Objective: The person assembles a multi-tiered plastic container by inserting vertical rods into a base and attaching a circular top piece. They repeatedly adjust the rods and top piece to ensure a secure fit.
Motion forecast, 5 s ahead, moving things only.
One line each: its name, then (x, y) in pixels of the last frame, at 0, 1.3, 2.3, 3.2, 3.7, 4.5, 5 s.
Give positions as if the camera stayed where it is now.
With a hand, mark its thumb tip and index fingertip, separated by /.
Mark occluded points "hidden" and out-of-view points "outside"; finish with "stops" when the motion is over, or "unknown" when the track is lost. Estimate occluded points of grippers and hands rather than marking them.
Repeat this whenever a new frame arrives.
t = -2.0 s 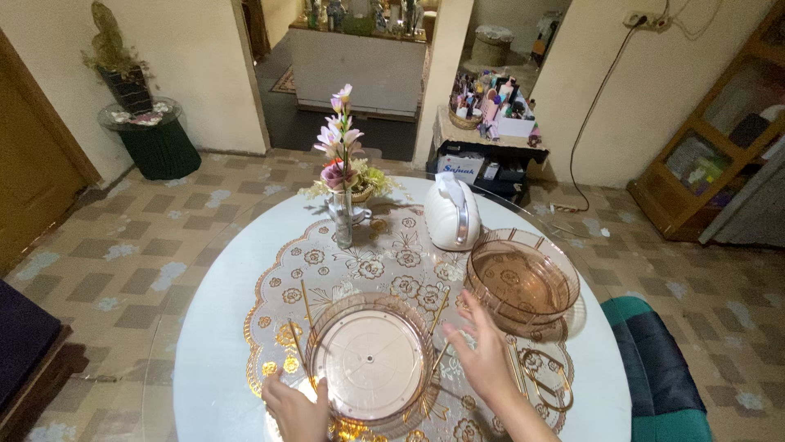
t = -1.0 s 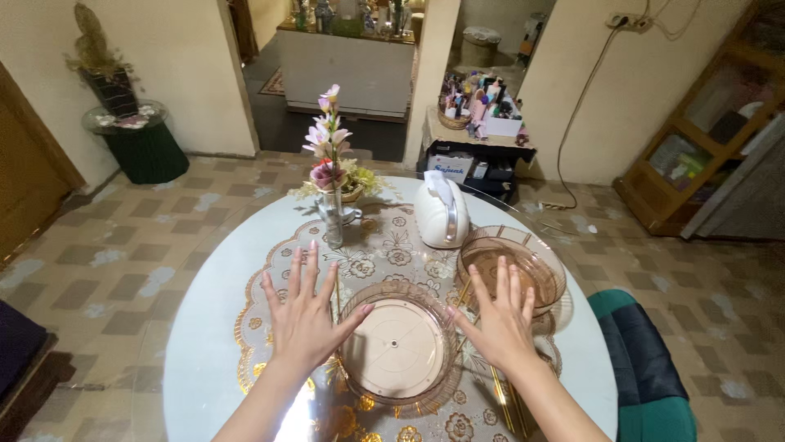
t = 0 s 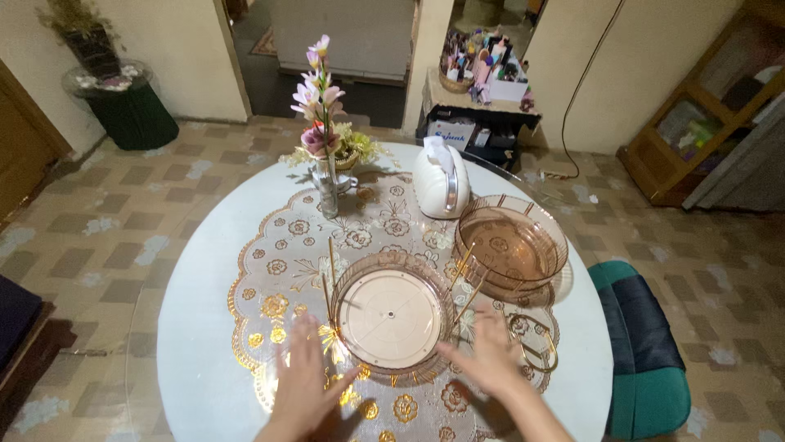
clear pink ribbed round tray: (512, 243) (512, 243) (515, 237) (514, 239) (535, 201) (412, 242) (403, 270)
left hand: (360, 367)/(311, 311) (369, 385)/(356, 346) (351, 387)/(346, 357) (366, 378)/(356, 352) (353, 357)/(355, 330) (360, 283)/(347, 257) (336, 310)/(333, 266)
right hand: (437, 347)/(485, 304) (423, 341)/(460, 309) (497, 287)/(504, 261) (506, 289)/(509, 279) (523, 257)/(526, 241) (426, 330)/(428, 296) (474, 292)/(482, 267)

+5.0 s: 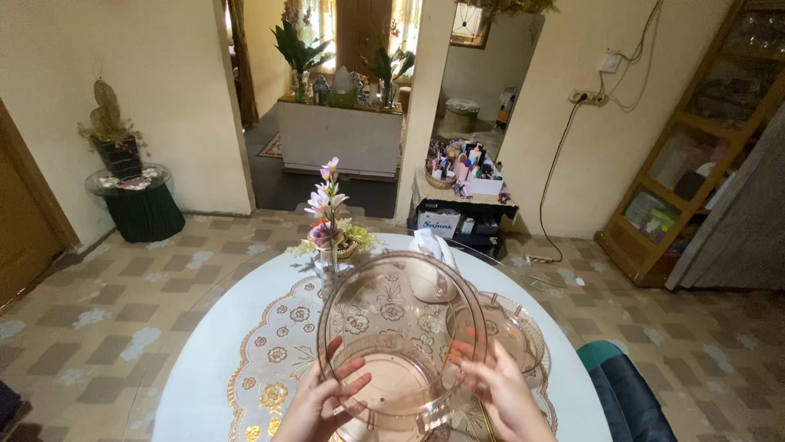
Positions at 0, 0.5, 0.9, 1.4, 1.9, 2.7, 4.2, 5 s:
clear pink ribbed round tray: (402, 336) (411, 336) (409, 318) (367, 299) (364, 303) (376, 308) (393, 308) (406, 335)
left hand: (341, 383)/(337, 342) (342, 355)/(334, 337) (363, 345)/(335, 329) (334, 346)/(292, 330) (327, 350)/(283, 335) (357, 355)/(303, 345) (342, 345)/(317, 331) (368, 400)/(364, 346)
right hand: (466, 362)/(472, 338) (480, 369)/(476, 360) (456, 357)/(456, 356) (448, 386)/(484, 373) (440, 375)/(466, 345) (413, 425)/(411, 416) (444, 385)/(440, 341) (453, 376)/(465, 352)

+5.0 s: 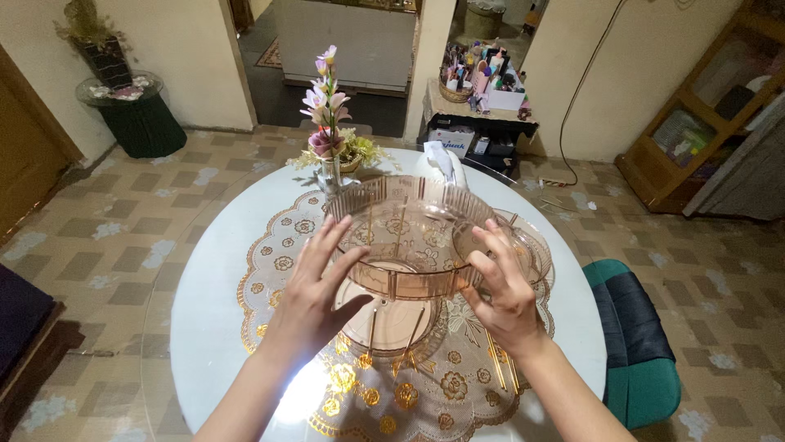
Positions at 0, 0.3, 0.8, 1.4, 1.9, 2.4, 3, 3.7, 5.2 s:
clear pink ribbed round tray: (410, 237) (408, 241) (405, 231) (406, 233) (461, 233) (435, 227) (408, 240) (403, 237) (407, 228)
left hand: (370, 300)/(366, 247) (364, 295)/(366, 258) (358, 284)/(359, 264) (356, 282)/(359, 250) (370, 322)/(360, 292) (369, 314)/(365, 305) (363, 311)/(365, 304) (370, 312)/(369, 304) (368, 289)/(370, 271)
right hand: (456, 282)/(471, 258) (454, 285)/(467, 254) (447, 303)/(464, 255) (442, 306)/(465, 287) (512, 289)/(507, 283) (490, 281)/(492, 271) (445, 296)/(465, 284) (437, 296)/(455, 284) (438, 296)/(448, 288)

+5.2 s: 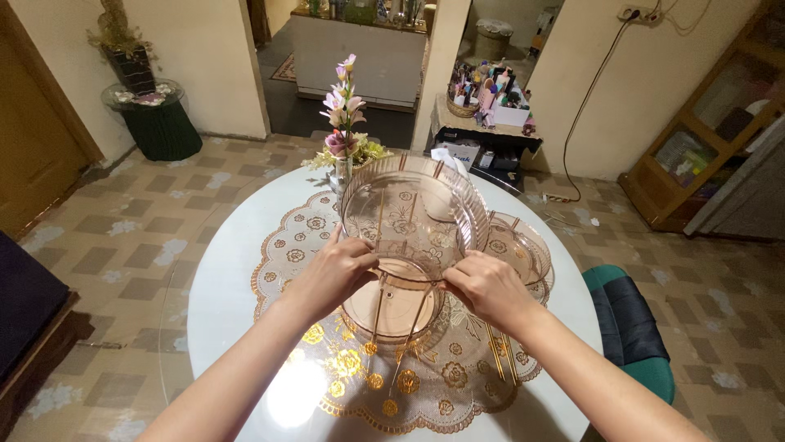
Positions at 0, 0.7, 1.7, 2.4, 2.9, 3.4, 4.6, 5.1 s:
left hand: (376, 276)/(378, 260) (378, 272)/(375, 267) (378, 275)/(373, 271) (375, 276)/(372, 272) (377, 279)/(378, 271) (377, 281)/(373, 277) (372, 286)/(379, 268) (372, 288)/(381, 267)

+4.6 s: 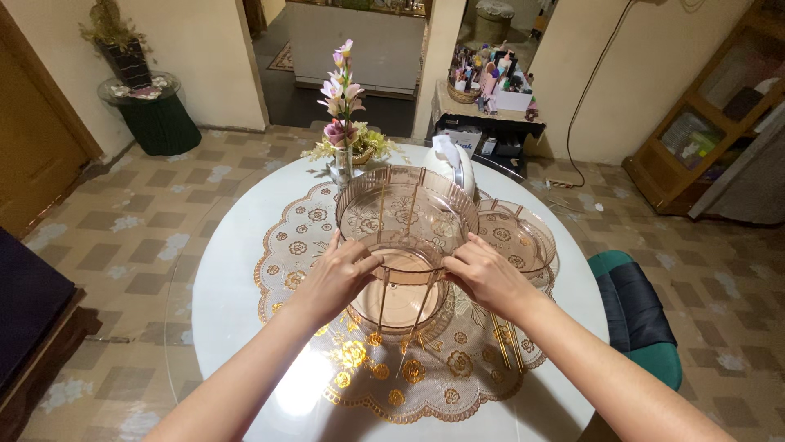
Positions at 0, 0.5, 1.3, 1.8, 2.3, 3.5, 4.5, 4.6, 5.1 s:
left hand: (374, 277)/(380, 258) (374, 278)/(383, 258) (393, 290)/(400, 260) (389, 285)/(387, 257) (402, 299)/(398, 260) (417, 298)/(416, 298) (412, 301)/(407, 300) (413, 299)/(406, 296) (392, 294)/(388, 286)
right hand: (446, 276)/(448, 265) (445, 278)/(447, 266) (458, 271)/(458, 253) (467, 262)/(465, 244) (430, 293)/(431, 265) (433, 283)/(411, 261) (429, 285)/(390, 258) (428, 283)/(389, 255) (441, 291)/(411, 251)

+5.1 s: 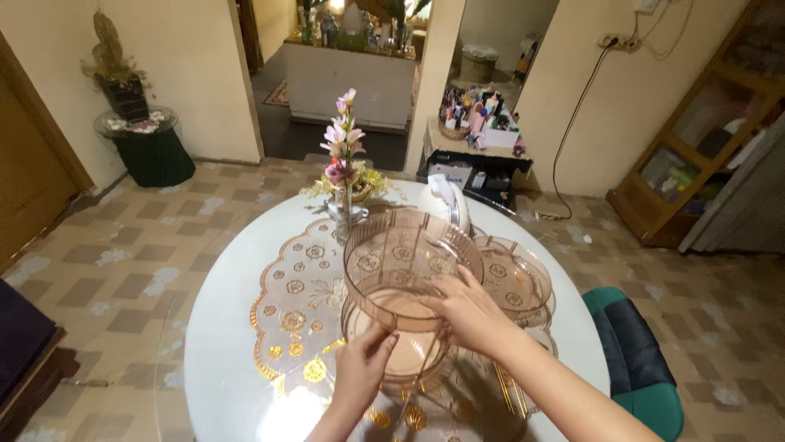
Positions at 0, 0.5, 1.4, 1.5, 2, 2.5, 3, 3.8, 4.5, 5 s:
left hand: (394, 338)/(389, 330) (413, 344)/(413, 343) (398, 360)/(380, 344) (406, 359)/(396, 344) (408, 343)/(404, 339) (405, 350)/(403, 339) (409, 354)/(408, 344) (409, 357)/(409, 340) (416, 357)/(414, 344) (374, 339)/(372, 325)
right hand: (444, 335)/(413, 294) (421, 327)/(390, 299) (431, 342)/(406, 294) (427, 339)/(401, 296) (420, 330)/(392, 300) (424, 332)/(396, 302) (422, 329)/(399, 299) (418, 332)/(383, 304) (428, 332)/(387, 308) (432, 333)/(391, 307)

